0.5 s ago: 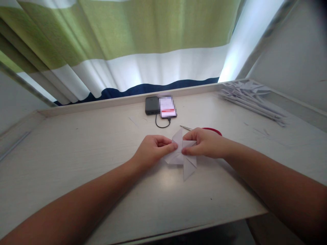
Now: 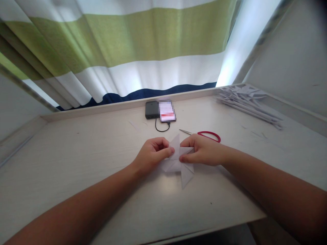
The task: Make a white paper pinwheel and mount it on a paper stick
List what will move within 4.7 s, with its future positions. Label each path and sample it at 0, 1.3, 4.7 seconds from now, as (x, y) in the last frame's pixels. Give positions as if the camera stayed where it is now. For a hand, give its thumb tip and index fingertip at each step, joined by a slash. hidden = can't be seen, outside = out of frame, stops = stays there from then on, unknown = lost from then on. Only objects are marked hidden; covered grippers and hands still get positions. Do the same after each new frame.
white folded paper pinwheel: (179, 161) (180, 159) (174, 146)
left hand: (176, 149)/(169, 152) (180, 167)/(181, 161) (165, 152)/(164, 143)

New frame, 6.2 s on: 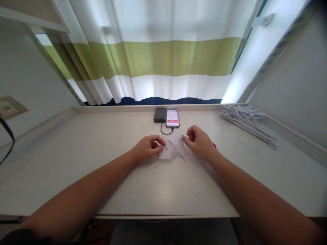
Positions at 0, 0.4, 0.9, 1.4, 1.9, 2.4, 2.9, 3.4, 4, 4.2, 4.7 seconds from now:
left hand: (164, 150)/(164, 147) (164, 147)/(166, 145) (168, 149)/(168, 141) (170, 149)/(168, 145) (170, 148)/(165, 144) (170, 147)/(165, 141) (170, 149)/(170, 147) (171, 149)/(171, 147) (170, 147)/(172, 145) (171, 147)/(171, 145) (171, 148)/(171, 147)
right hand: (184, 138)/(187, 137) (177, 151)/(174, 147) (177, 147)/(177, 149) (174, 149)/(175, 146) (174, 150)/(170, 143) (176, 151)/(166, 145) (175, 150)/(170, 145) (173, 150)/(171, 147) (173, 150)/(171, 147) (173, 150)/(172, 148) (173, 151)/(172, 151)

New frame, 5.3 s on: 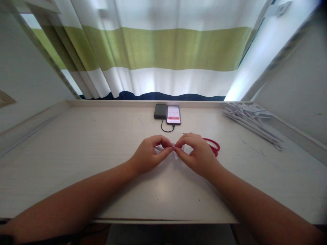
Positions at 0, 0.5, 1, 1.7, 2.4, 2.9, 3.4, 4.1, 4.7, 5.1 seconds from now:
white folded paper pinwheel: (173, 150) (173, 151) (173, 153) (171, 151) (171, 151) (180, 159) (185, 168) (187, 173) (187, 173) (186, 171)
red-handled scissors: (209, 146) (209, 146) (209, 146) (204, 145) (196, 149) (235, 134) (228, 148) (224, 152) (224, 151) (227, 145)
left hand: (172, 149)/(172, 149) (173, 149)/(172, 149) (172, 151)/(173, 150) (167, 149)/(167, 151) (167, 150)/(166, 152) (176, 157)/(176, 156) (180, 164)/(181, 165) (182, 168)/(183, 169) (182, 168)/(183, 168) (182, 166)/(181, 165)
right hand: (177, 149)/(177, 151) (177, 150)/(175, 152) (178, 152)/(176, 155) (205, 148)/(204, 147) (195, 152)/(192, 150) (264, 111)/(227, 126) (282, 139)/(208, 135) (244, 132)/(205, 142) (243, 129)/(211, 146) (249, 115)/(216, 135)

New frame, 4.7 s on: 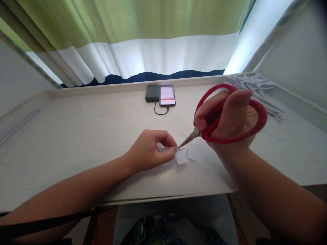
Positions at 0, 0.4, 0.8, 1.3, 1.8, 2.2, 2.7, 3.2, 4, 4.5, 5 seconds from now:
white folded paper pinwheel: (180, 153) (179, 152) (179, 154) (177, 147) (176, 141) (173, 139) (169, 135) (168, 136) (167, 132) (167, 133) (169, 135)
red-handled scissors: (217, 124) (221, 118) (216, 122) (234, 116) (205, 108) (197, 120) (199, 123) stops
left hand: (175, 150)/(176, 149) (175, 148)/(175, 147) (175, 148)/(176, 147) (174, 145)/(172, 143) (171, 141)/(174, 138) (167, 138)/(170, 137) (161, 139)/(166, 139) (169, 141)/(170, 139) (165, 134)/(166, 128) (165, 132)/(165, 132) (166, 133)/(165, 129)
right hand: (243, 89)/(203, 121) (252, 74)/(209, 108) (267, 82)/(203, 112) (323, 79)/(219, 107) (189, 111)/(196, 111) (198, 125)/(195, 122) (183, 134)/(176, 134) (172, 136)/(173, 131) (172, 132)/(172, 132) (170, 134)/(168, 129) (171, 135)/(169, 132)

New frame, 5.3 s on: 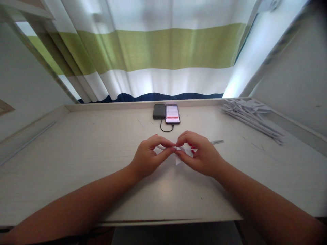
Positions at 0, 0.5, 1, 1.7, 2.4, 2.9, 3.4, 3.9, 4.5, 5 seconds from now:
white folded paper pinwheel: (177, 151) (177, 153) (177, 154) (176, 154) (169, 147) (175, 152) (183, 165) (185, 167) (185, 167) (183, 163)
red-handled scissors: (204, 145) (204, 145) (204, 145) (204, 145) (200, 145) (216, 136) (229, 149) (226, 149) (224, 149) (201, 136)
left hand: (174, 150)/(175, 147) (174, 151)/(174, 148) (175, 150)/(175, 150) (173, 151)/(173, 152) (168, 144)/(167, 146) (171, 151)/(169, 151) (180, 165)/(179, 166) (183, 168)/(182, 169) (182, 168)/(181, 168) (179, 162)/(178, 162)
right hand: (178, 152)/(178, 149) (179, 154)/(177, 152) (179, 154)/(180, 154) (180, 154)/(180, 154) (204, 148)/(197, 144) (207, 130)/(211, 130) (268, 131)/(216, 136) (256, 128)/(217, 143) (253, 121)/(220, 147) (197, 138)/(200, 138)

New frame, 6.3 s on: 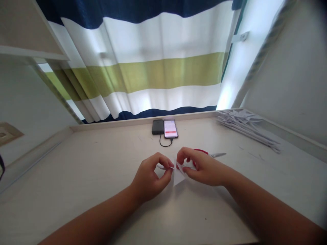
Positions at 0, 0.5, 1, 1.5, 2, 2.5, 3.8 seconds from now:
white folded paper pinwheel: (176, 172) (173, 168) (172, 166) (171, 164) (171, 164) (171, 162) (174, 160)
left hand: (169, 170)/(168, 170) (168, 166)/(170, 165) (163, 168)/(169, 163) (168, 168)/(168, 165) (167, 166)/(169, 165) (168, 165)/(169, 163) (170, 163)/(171, 160)
right hand: (185, 170)/(180, 165) (183, 165)/(179, 165) (182, 166)/(175, 161) (177, 168)/(172, 164) (181, 164)/(172, 164) (178, 165)/(170, 163) (179, 163)/(175, 162)

